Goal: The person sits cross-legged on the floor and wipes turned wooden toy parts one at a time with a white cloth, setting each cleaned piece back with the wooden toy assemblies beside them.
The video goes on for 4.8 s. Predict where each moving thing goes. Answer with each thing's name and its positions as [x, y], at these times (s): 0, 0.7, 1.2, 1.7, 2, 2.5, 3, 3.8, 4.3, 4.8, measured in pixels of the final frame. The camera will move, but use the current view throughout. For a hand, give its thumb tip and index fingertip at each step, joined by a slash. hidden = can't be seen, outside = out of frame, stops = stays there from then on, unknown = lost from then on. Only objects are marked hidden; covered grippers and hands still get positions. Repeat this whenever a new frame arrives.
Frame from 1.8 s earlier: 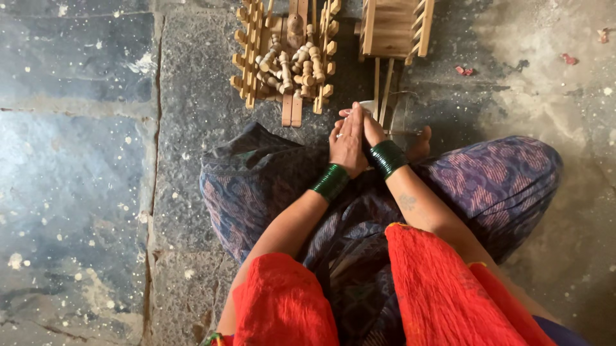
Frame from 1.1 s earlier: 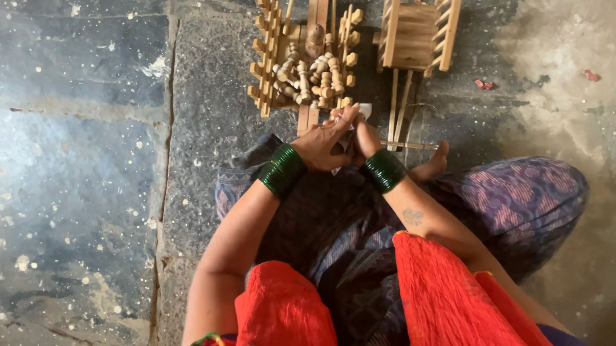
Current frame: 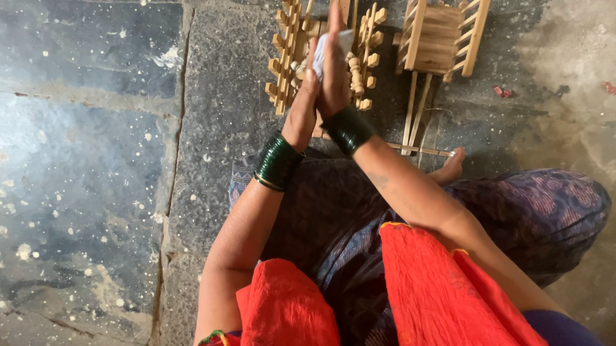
white cloth: [332, 50] [399, 35] outside outside outside outside outside outside outside outside
large wooden toy cart loaded with spindles: [325, 60] [325, 60] outside outside outside outside outside outside outside outside
left hand: [306, 72]/[311, 41] outside outside outside outside outside outside outside outside outside
right hand: [332, 29]/outside [396, 29]/outside outside outside outside outside outside outside outside outside

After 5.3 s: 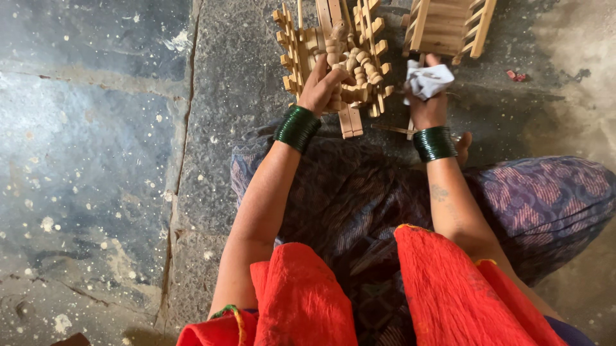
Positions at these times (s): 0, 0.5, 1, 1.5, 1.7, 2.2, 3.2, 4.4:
white cloth: [428, 80] [370, 102] [404, 72] [421, 80] [427, 78] [462, 71] [407, 99] [415, 82]
turned wooden spindle: [352, 94] [338, 100] [364, 123] [375, 132] [380, 124] [382, 106] [383, 87] [341, 95]
pale turned wooden spindle: hidden hidden [370, 91] [385, 99] [392, 90] [385, 83] [339, 82] [351, 82]
left hand: [344, 73]/[339, 53] [338, 65]/[343, 57] [369, 90]/[378, 78] [392, 113]/[394, 94] [386, 115]/[383, 91] [381, 103]/[380, 85] [328, 77]/[323, 58] [332, 79]/[342, 70]
right hand: [431, 66]/[431, 48] [349, 109]/[359, 75] [396, 67]/[379, 66] [424, 69]/[400, 81] [435, 67]/[411, 69] [448, 66]/[462, 42] [395, 90]/[401, 74] [405, 82]/[432, 52]

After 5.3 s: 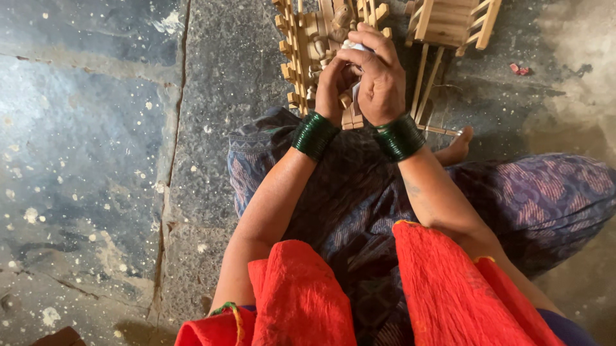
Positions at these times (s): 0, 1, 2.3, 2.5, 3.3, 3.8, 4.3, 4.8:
white cloth: [356, 50] [333, 124] [381, 133] [381, 132] [382, 127] [406, 142] [382, 132] [406, 95]
turned wooden spindle: [352, 75] [347, 75] [391, 86] [390, 84] [373, 80] [393, 97] [366, 86] [366, 81]
left hand: [337, 53]/[356, 55] [320, 54]/[349, 50] [389, 72]/[405, 65] [382, 69]/[400, 77] [347, 49]/[389, 66] [380, 92]/[395, 62] [375, 87]/[375, 67] [365, 83]/[380, 79]
right hand: [360, 56]/[344, 55] [343, 106]/[316, 94] [377, 94]/[374, 81] [380, 90]/[371, 88] [374, 104]/[370, 101] [406, 98]/[389, 94] [368, 106]/[365, 96] [411, 64]/[418, 47]

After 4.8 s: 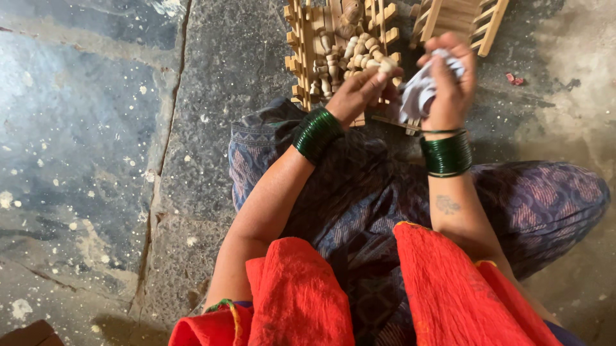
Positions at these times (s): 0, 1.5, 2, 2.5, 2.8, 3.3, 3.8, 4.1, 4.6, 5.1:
white cloth: [426, 86] [426, 84] [410, 107] [422, 119] [413, 113] [467, 135] [467, 142] [467, 144] [448, 135] [443, 164]
turned wooden spindle: [383, 73] [395, 97] [400, 94] [409, 86] [405, 89] [433, 84] [436, 94] [441, 90] [427, 90] [426, 111]
left hand: [382, 75]/[396, 73] [383, 69]/[397, 99] [399, 86]/[385, 110] [413, 94]/[402, 107] [399, 68]/[392, 85] [425, 45]/[418, 77] [440, 69]/[431, 72] [431, 54]/[431, 49] [430, 53]/[415, 70] [437, 80]/[437, 64]
right hand: [435, 56]/[442, 39] [438, 62]/[429, 54] [416, 77]/[408, 83] [432, 74]/[418, 81] [427, 77]/[414, 84] [456, 90]/[436, 75] [456, 102]/[438, 103] [469, 93]/[439, 84] [446, 93]/[431, 91] [428, 125]/[422, 117]

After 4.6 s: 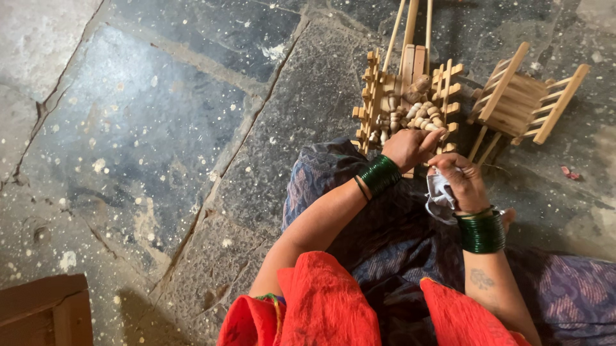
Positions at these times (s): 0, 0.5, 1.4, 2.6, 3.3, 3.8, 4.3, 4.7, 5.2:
white cloth: [440, 195] [431, 213] [449, 219] [453, 195] [497, 177] [491, 137] [473, 135] [476, 141] [459, 142]
turned wooden spindle: [433, 161] [429, 175] [457, 187] [450, 163] [524, 142] [522, 101] hidden hidden hidden
left hand: [441, 138]/[431, 146] [441, 157]/[446, 146] [452, 189]/[448, 180] [453, 158]/[449, 157] [457, 165]/[458, 164] [451, 188]/[450, 185] [448, 180]/[449, 177] stops
right hand: [442, 166]/[433, 162] [424, 183]/[422, 177] [480, 187]/[465, 180] [480, 164]/[469, 157] [529, 150]/[535, 142] [511, 107]/[527, 91] [483, 113]/[496, 96] [488, 129]/[511, 98] [441, 132]/[453, 113]

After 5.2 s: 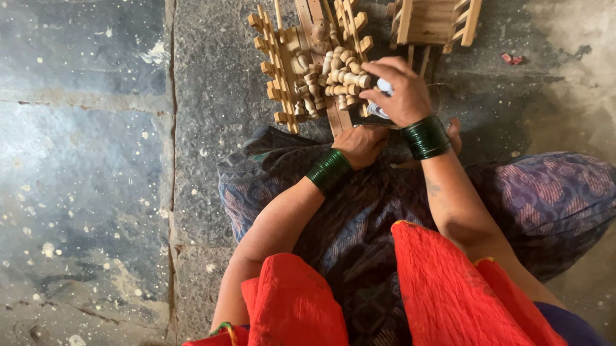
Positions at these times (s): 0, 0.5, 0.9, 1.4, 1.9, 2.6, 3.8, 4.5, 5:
white cloth: [382, 98] [393, 105] [395, 116] [391, 119] [371, 123] [386, 119] [389, 123] [385, 127] [381, 133]
pale turned wooden spindle: [352, 79] [373, 77] [369, 93] [369, 104] [352, 111] [373, 111] [366, 109] stops
left hand: [384, 142]/[385, 137] [376, 115]/[372, 102] [369, 105]/[362, 92] [371, 118]/[371, 104] [347, 106]/[362, 113] [369, 138]/[370, 122] [369, 128]/[366, 115] [362, 131]/[358, 119] [359, 135]/[358, 126]
right hand: [361, 94]/[365, 69] [384, 84]/[382, 67] [387, 89]/[384, 82] [379, 94]/[383, 96] [357, 116]/[361, 108] [380, 98]/[381, 110] [397, 98]/[389, 107] [390, 103]/[387, 111] [386, 111]/[385, 115]

